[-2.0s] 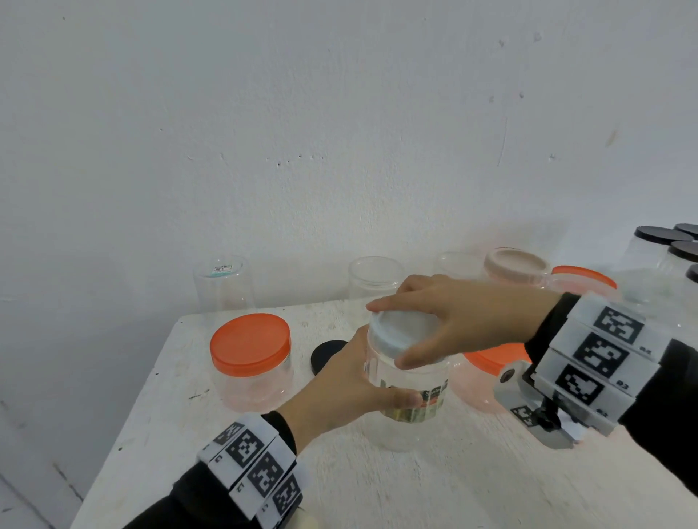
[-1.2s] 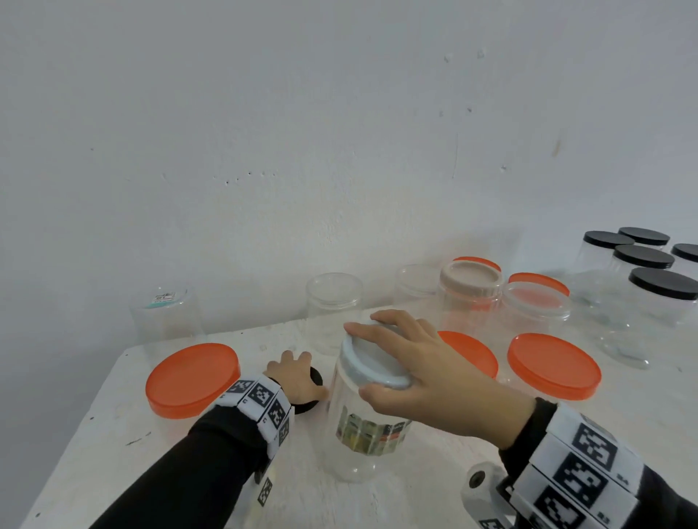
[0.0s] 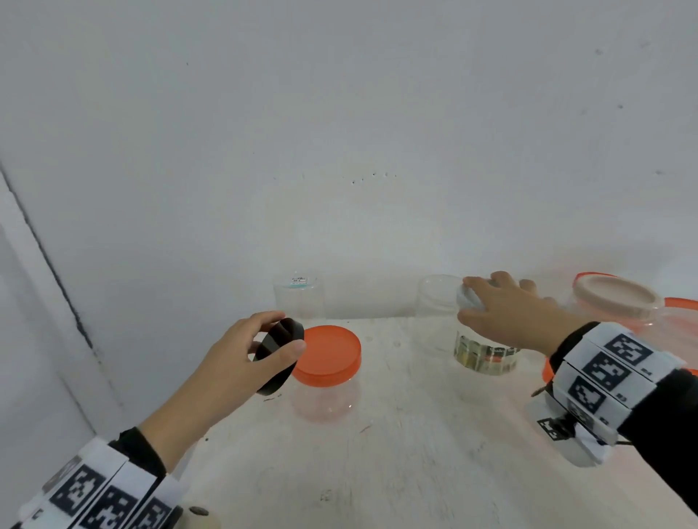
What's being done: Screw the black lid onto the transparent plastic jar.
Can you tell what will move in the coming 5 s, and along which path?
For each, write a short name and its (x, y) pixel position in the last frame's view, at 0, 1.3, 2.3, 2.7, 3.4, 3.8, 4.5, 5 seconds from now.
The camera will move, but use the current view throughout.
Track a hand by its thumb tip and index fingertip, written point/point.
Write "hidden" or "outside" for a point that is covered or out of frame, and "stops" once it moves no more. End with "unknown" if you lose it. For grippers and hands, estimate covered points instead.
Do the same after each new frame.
light blue lid: (476, 298) (499, 297) stops
clear jar with printed label: (485, 349) hidden (530, 372) stops
black lid: (279, 356) (245, 356) (307, 304) (342, 306) (422, 339) (448, 357) (442, 367) (432, 361)
tall clear jar with small sticker: (300, 299) (306, 281) (382, 358) (395, 376) (423, 419) (431, 432) (431, 439) (431, 431)
left hand: (297, 339)/(288, 310) (255, 334)/(249, 315) (310, 278)/(310, 269) (357, 288)/(345, 273) (455, 352)/(433, 332) (480, 380)/(452, 321) (469, 423)/(417, 300) (455, 426)/(429, 339)
right hand: (462, 311)/(463, 290) (307, 295)/(308, 239) (419, 406)/(414, 372) (410, 456)/(408, 377) (415, 442)/(421, 350) (419, 447)/(425, 353) (445, 461)/(448, 343) (407, 389)/(391, 325)

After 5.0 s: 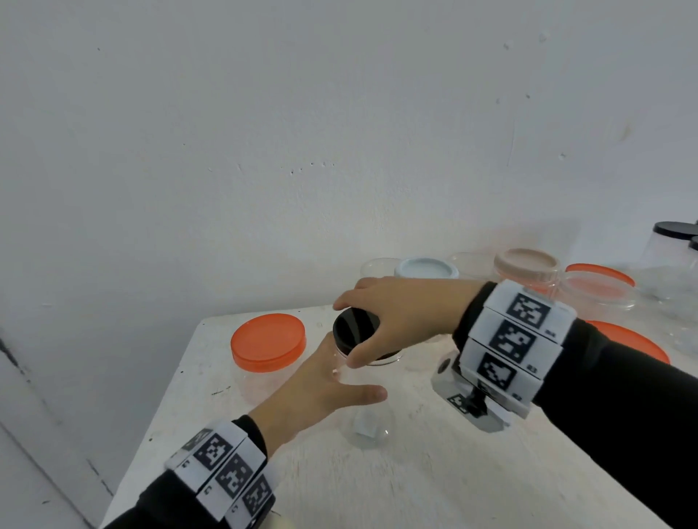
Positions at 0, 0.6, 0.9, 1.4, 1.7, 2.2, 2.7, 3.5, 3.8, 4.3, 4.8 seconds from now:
right hand: (341, 360)/(329, 305) (360, 361)/(331, 315) (357, 364)/(331, 317) (342, 360)/(343, 311) (344, 362)/(346, 317) (358, 367)/(335, 316) (365, 370)/(332, 315) (333, 357)/(352, 316) (364, 368)/(326, 315) (373, 361)/(326, 311) (356, 365)/(334, 312)

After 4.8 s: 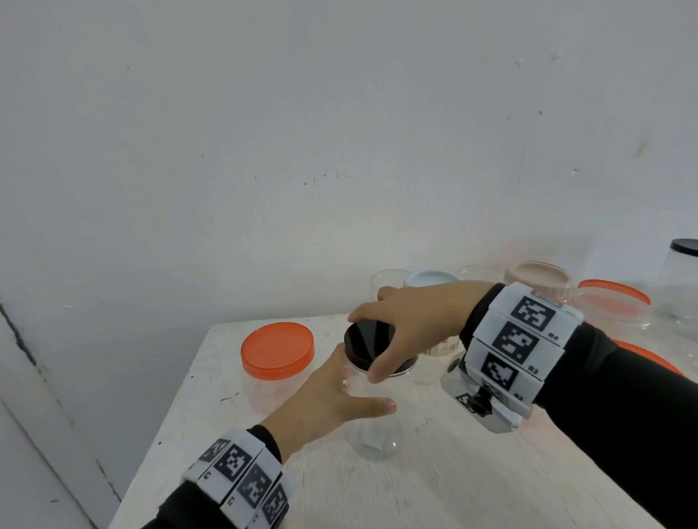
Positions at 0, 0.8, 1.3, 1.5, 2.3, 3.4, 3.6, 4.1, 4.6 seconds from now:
right hand: (364, 377)/(343, 322) (350, 374)/(348, 327) (350, 375)/(345, 329) (359, 381)/(334, 328) (353, 375)/(342, 327) (350, 373)/(342, 321) (372, 382)/(335, 328) (363, 373)/(340, 323) (359, 375)/(345, 322)

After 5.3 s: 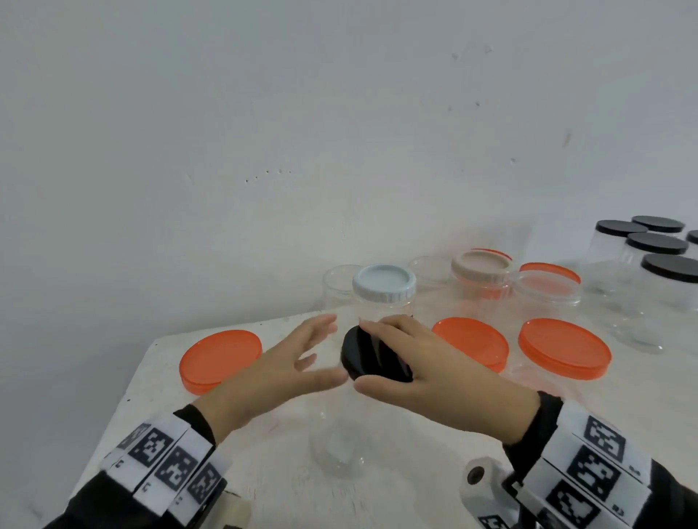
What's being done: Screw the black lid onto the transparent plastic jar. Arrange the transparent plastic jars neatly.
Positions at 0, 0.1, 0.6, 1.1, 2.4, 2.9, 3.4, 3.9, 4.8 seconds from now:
light blue lid: (384, 282) (384, 282) (392, 280) (391, 279) (379, 290) (222, 192) (209, 254) (215, 255) (217, 255)
clear jar with printed label: (383, 312) (383, 312) (411, 318) (414, 315) (392, 331) (244, 236) (211, 292) (217, 295) (220, 289)
black lid: (376, 354) (429, 349) outside (666, 289) hidden hidden hidden hidden hidden
tall clear jar with small sticker: (351, 420) (392, 417) outside (649, 337) hidden hidden hidden hidden hidden
clear jar with pale pink lid: (480, 289) (480, 289) (480, 289) (480, 289) (493, 268) (329, 193) (272, 277) (268, 282) (272, 263)
left hand: (352, 370)/(342, 308) (363, 323)/(349, 279) (408, 284)/(383, 249) (408, 290)/(381, 254) (379, 318)/(365, 262) (242, 206)/(215, 194) (231, 265)/(188, 246) (227, 272)/(200, 254) (230, 263)/(188, 233)
right hand: (356, 381)/(353, 320) (415, 375)/(401, 314) outside (639, 298)/(664, 280) (477, 261)/(472, 208) (328, 182)/(340, 133) (261, 270)/(267, 230) (258, 270)/(273, 234) (290, 243)/(303, 209)

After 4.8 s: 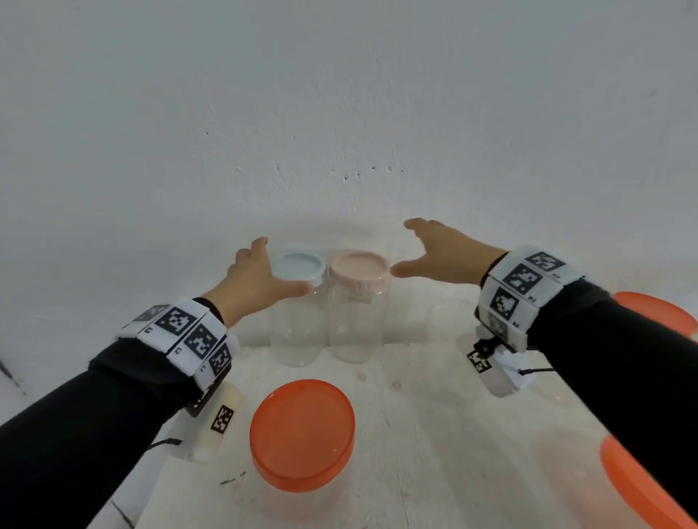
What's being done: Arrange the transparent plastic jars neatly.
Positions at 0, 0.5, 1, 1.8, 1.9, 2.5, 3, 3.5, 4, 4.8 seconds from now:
short clear plastic jar: (453, 338) (453, 338) (465, 354) (427, 325) (427, 325) (426, 325) (419, 323) stops
short clear plastic jar: (576, 356) (576, 356) (555, 344) (492, 322) (491, 321) (483, 322) stops
clear jar with orange lid: (303, 449) (303, 449) (303, 449) (303, 449) (303, 449) (303, 449) (303, 449) (333, 460) (479, 438) (423, 420)
clear jar with orange lid: outside outside outside outside outside outside outside outside outside (602, 413)
left hand: (313, 284)/(265, 237) (467, 317)/(432, 262) (496, 352)/(453, 299) (457, 316)/(418, 290) (454, 316)/(421, 293) (458, 312)/(423, 289) (415, 349)/(393, 312) (375, 487)/(346, 378) (502, 440)/(460, 359) (453, 417)/(393, 345)
right hand: (393, 269)/(409, 220) (570, 341)/(565, 288) (561, 348)/(542, 303) (483, 316)/(488, 280) (482, 315)/(489, 280) (474, 313)/(476, 277) (544, 282)/(527, 246) outside/(693, 383) outside (644, 446)/(601, 356)

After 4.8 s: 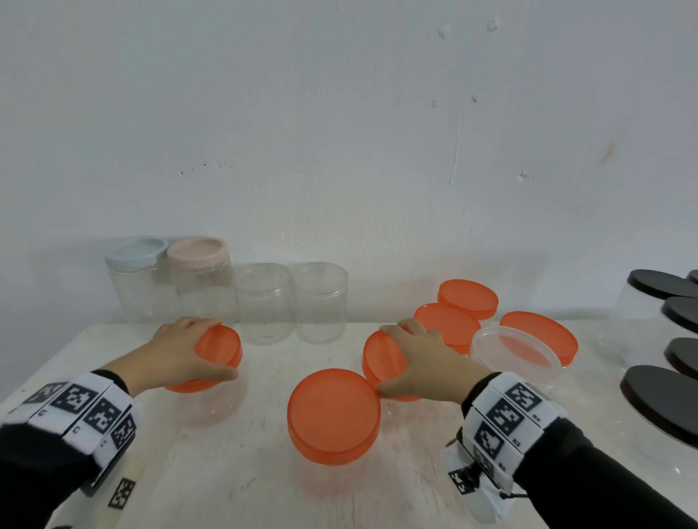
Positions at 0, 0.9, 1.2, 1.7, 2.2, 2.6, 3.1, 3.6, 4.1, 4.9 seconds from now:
clear jar with clear lid: (515, 360) (490, 345) (382, 243) (292, 233) stops
clear jar with orange lid: (397, 378) (399, 375) (399, 375) (399, 375) (399, 375) (392, 373) (393, 368) (373, 320) (374, 306) (373, 305)
left hand: (238, 372)/(219, 317) (237, 371)/(217, 315) (239, 370)/(217, 316) (239, 369)/(216, 314) (239, 370)/(216, 315) (234, 374)/(209, 317) (229, 378)/(207, 320) stops
right hand: (369, 392)/(377, 325) (462, 345)/(494, 297) (354, 227)/(387, 185) (269, 225)/(294, 205) (268, 229)/(294, 189) (359, 371)/(354, 317) (369, 394)/(388, 317) (351, 318)/(382, 277) (356, 306)/(385, 273) (396, 331)/(418, 288)

